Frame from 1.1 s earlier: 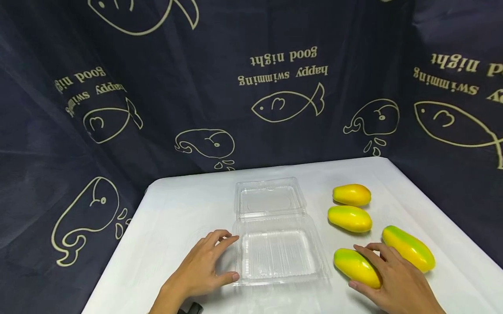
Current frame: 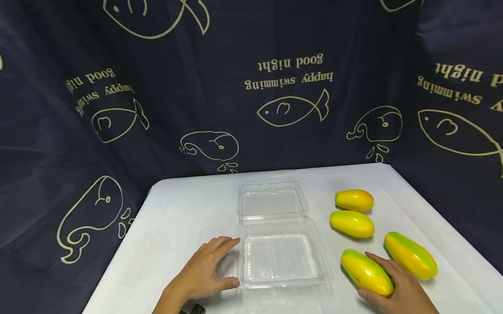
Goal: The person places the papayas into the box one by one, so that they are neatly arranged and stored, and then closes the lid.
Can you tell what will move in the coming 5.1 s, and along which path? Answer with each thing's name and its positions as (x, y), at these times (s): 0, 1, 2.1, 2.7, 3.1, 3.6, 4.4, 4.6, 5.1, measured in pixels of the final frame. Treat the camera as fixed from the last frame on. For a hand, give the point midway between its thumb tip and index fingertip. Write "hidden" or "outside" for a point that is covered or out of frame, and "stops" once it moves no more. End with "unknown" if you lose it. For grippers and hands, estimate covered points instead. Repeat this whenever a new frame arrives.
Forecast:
yellow-green papaya: (366, 272) (359, 261) (328, 239) (305, 228) (292, 225) (277, 230) (265, 238) (265, 239) (262, 243)
right hand: (364, 274) (354, 259) (325, 238) (304, 229) (290, 226) (275, 232) (265, 240) (264, 242) (262, 244)

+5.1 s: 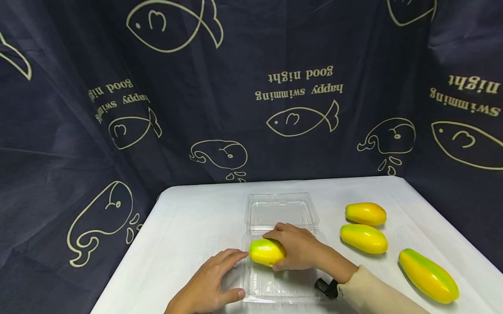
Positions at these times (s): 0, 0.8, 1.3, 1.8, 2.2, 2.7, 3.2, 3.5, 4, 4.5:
right hand: (269, 255) (272, 254) (273, 254) (272, 254) (274, 255) (276, 257) (282, 244) (290, 231) (320, 216) (343, 216)

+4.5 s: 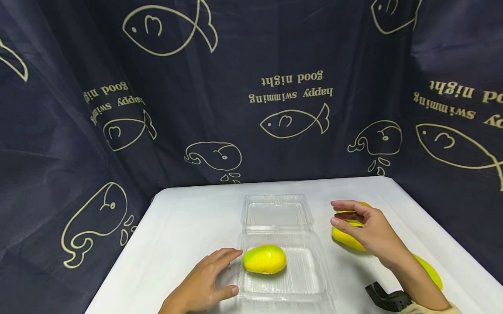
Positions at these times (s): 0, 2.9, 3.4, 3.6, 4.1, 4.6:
yellow-green papaya: (428, 271) (428, 271) (411, 270) (411, 270) (413, 271) (417, 264)

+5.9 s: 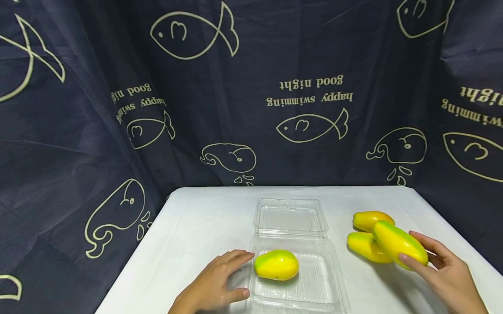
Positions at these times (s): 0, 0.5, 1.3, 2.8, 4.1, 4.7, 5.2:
yellow-green papaya: (400, 245) (375, 242) (344, 235) (311, 252) (310, 261) stops
right hand: (407, 243) (383, 240) (351, 236) (314, 254) (312, 262) stops

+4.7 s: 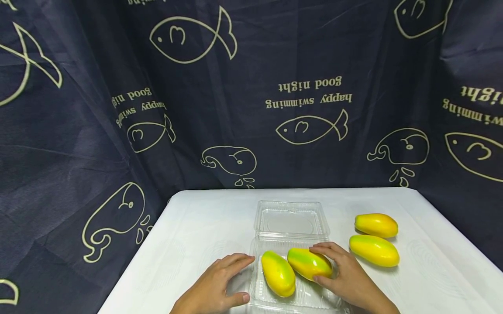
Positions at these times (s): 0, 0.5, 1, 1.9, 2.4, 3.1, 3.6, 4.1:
right hand: (310, 266) (312, 265) (312, 263) (335, 248) (362, 242) (378, 243) (381, 246) (378, 249)

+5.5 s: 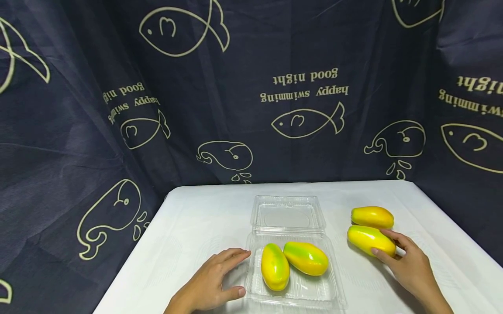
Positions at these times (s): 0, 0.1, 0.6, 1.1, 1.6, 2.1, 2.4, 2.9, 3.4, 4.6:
yellow-green papaya: (372, 242) (372, 241) (369, 236) (362, 235) (347, 239) (328, 250) (326, 252) (318, 261) (314, 275) (306, 281)
right hand: (378, 241) (378, 240) (377, 236) (373, 235) (357, 238) (337, 248) (335, 251) (327, 260) (320, 272) (310, 280)

